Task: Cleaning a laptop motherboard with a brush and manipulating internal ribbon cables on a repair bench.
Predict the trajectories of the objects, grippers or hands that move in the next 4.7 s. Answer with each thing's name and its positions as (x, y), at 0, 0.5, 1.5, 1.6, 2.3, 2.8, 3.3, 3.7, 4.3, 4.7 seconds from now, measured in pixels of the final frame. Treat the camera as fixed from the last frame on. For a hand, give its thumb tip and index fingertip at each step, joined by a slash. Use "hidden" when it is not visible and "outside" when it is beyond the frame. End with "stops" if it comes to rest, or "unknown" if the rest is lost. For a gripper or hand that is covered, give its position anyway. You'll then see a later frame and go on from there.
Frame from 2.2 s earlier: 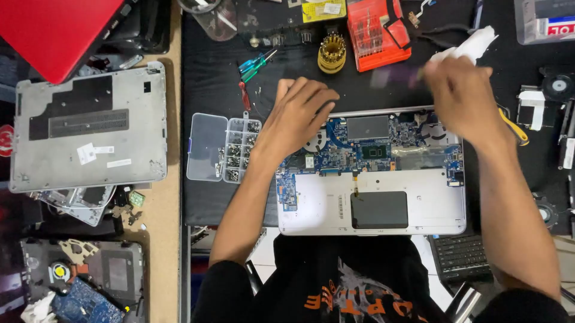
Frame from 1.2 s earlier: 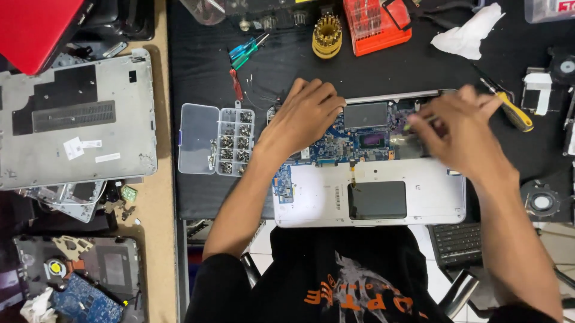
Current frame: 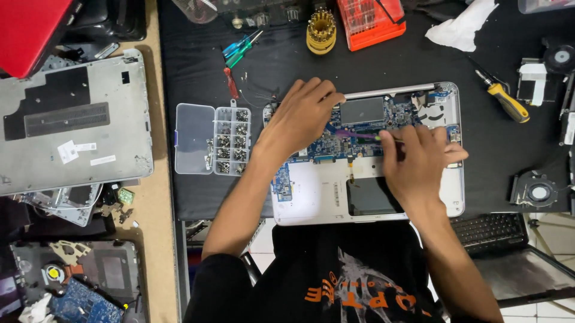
purple toothbrush: (375, 136) (375, 130) (346, 127) (343, 136) (382, 131) (371, 144) (376, 145) (371, 152) (366, 119) (360, 120)
left hand: (332, 106)/(338, 103) (320, 103)/(332, 102) (314, 99)/(328, 92) (310, 100)/(328, 93) (309, 104)/(327, 98) (324, 162)/(337, 96) (327, 168)/(341, 100) (326, 167)/(341, 98) (326, 167)/(340, 98) (327, 172)/(328, 93)
right hand: (384, 133)/(394, 141) (388, 125)/(396, 136) (347, 117)/(364, 123) (344, 130)/(358, 134) (390, 124)/(401, 133) (378, 139)/(390, 144) (384, 138)/(395, 154) (378, 148)/(387, 157) (376, 111)/(387, 125) (362, 106)/(380, 123)

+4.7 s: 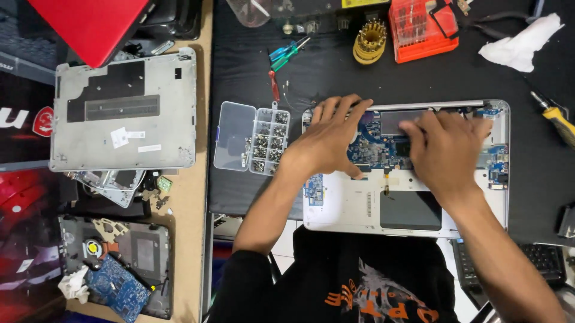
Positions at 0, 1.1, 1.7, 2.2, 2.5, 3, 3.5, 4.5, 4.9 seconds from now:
purple toothbrush: (401, 131) (396, 127) (381, 132) (392, 118) (412, 120) (409, 145) (431, 160) (431, 164) (466, 144)
left hand: (360, 180)/(370, 102) (354, 183)/(369, 104) (354, 183)/(369, 103) (354, 184)/(368, 103) (354, 182)/(369, 103) (353, 183)/(371, 104) (357, 184)/(376, 105) (377, 164)/(405, 126) (379, 164)/(403, 109)
right hand: (404, 117)/(421, 135) (404, 116)/(413, 118) (387, 126)/(400, 135) (399, 110)/(407, 111) (411, 120)/(420, 121) (417, 138)/(417, 137) (436, 158)/(446, 157) (439, 161)/(448, 169) (478, 144)/(481, 145)

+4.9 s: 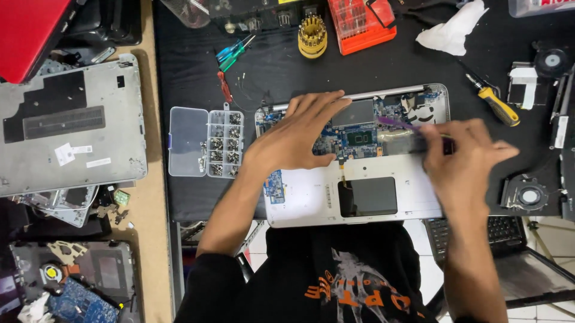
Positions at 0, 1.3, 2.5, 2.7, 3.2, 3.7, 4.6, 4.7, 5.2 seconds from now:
purple toothbrush: (415, 129) (387, 126) (392, 129) (386, 159) (387, 173) (396, 168) (371, 161) (383, 155) (374, 159)
left hand: (334, 157)/(349, 101) (333, 157)/(353, 108) (333, 159)/(362, 111) (332, 158)/(361, 110) (331, 159)/(361, 113) (330, 159)/(359, 114) (328, 152)/(353, 108) (316, 146)/(344, 104) (313, 128)/(333, 99)
right hand: (425, 129)/(429, 129) (390, 127)/(393, 142) (394, 134)/(398, 150) (390, 168)/(395, 183) (389, 181)/(397, 200) (400, 177)/(407, 192) (383, 162)/(381, 170) (393, 156)/(398, 167) (380, 158)/(389, 163)

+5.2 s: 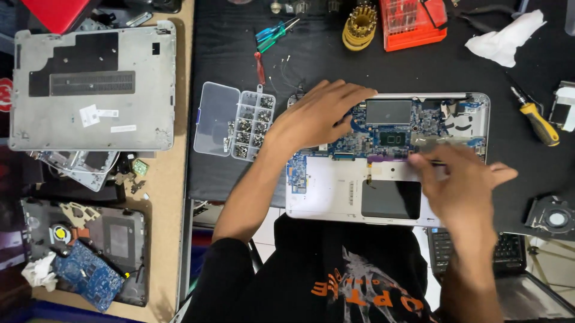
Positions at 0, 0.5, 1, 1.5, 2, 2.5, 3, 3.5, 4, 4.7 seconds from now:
purple toothbrush: (405, 160) (372, 153) (399, 129) (395, 115) (385, 124) (363, 128) (356, 137) (359, 126) (365, 137) (320, 137)
left hand: (348, 120)/(374, 93) (340, 111)/(374, 95) (337, 111)/(373, 93) (335, 112)/(371, 93) (328, 113)/(370, 95) (330, 112)/(365, 92) (327, 110)/(367, 92) (325, 108)/(365, 94) (323, 100)/(353, 91) (316, 88)/(326, 76)
right hand: (413, 159)/(420, 165) (378, 150)/(384, 150) (401, 124)/(410, 121) (398, 109)/(405, 110) (390, 122)/(393, 118) (367, 123)/(372, 125) (365, 133)/(360, 133) (363, 121)/(370, 122) (372, 136)/(379, 138) (321, 145)/(332, 154)

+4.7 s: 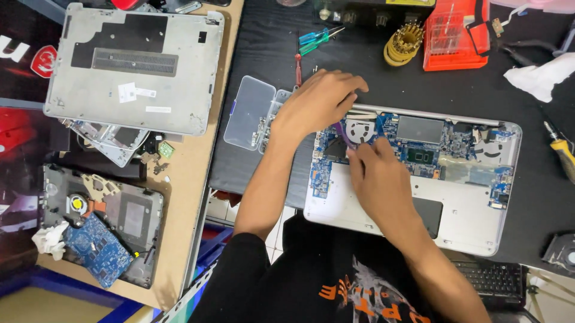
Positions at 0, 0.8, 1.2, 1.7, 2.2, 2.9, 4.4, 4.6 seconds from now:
purple toothbrush: (349, 145) (339, 151) (361, 125) (340, 126) (337, 141) (352, 124) (374, 137) (361, 144)
left hand: (354, 97)/(366, 87) (349, 94)/(360, 86) (340, 95)/(339, 97) (340, 96)/(338, 98) (338, 94)/(335, 96) (343, 89)/(340, 93) (337, 101)/(334, 98) (339, 101)/(337, 97)
right hand: (350, 153)/(359, 163) (339, 163)/(348, 169) (365, 125)/(380, 130) (339, 127)/(348, 139) (339, 149)/(350, 155) (353, 128)/(364, 138) (378, 141)/(391, 148) (363, 145)/(375, 151)

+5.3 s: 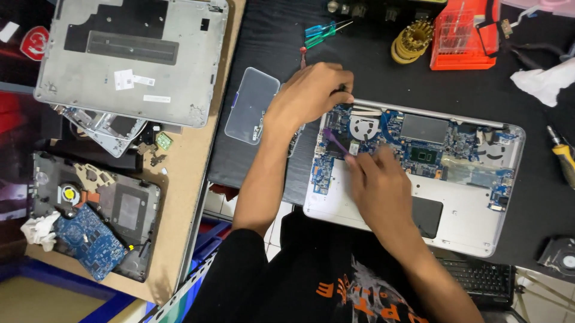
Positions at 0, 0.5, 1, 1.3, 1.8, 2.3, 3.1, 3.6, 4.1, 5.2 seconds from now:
purple toothbrush: (346, 153) (338, 168) (346, 164) (341, 169) (354, 176) (338, 176) (339, 193) (339, 197) (348, 208) (336, 192)
left hand: (348, 97)/(352, 89) (352, 99)/(343, 97) stops
right hand: (348, 159)/(358, 169) (341, 180)/(350, 186) (352, 171)/(361, 177) (347, 175)/(356, 183) (361, 185)/(367, 185) (341, 184)/(349, 182) (342, 199)/(350, 200) (343, 202)/(350, 200) (355, 214)/(362, 214) (342, 197)/(343, 191)

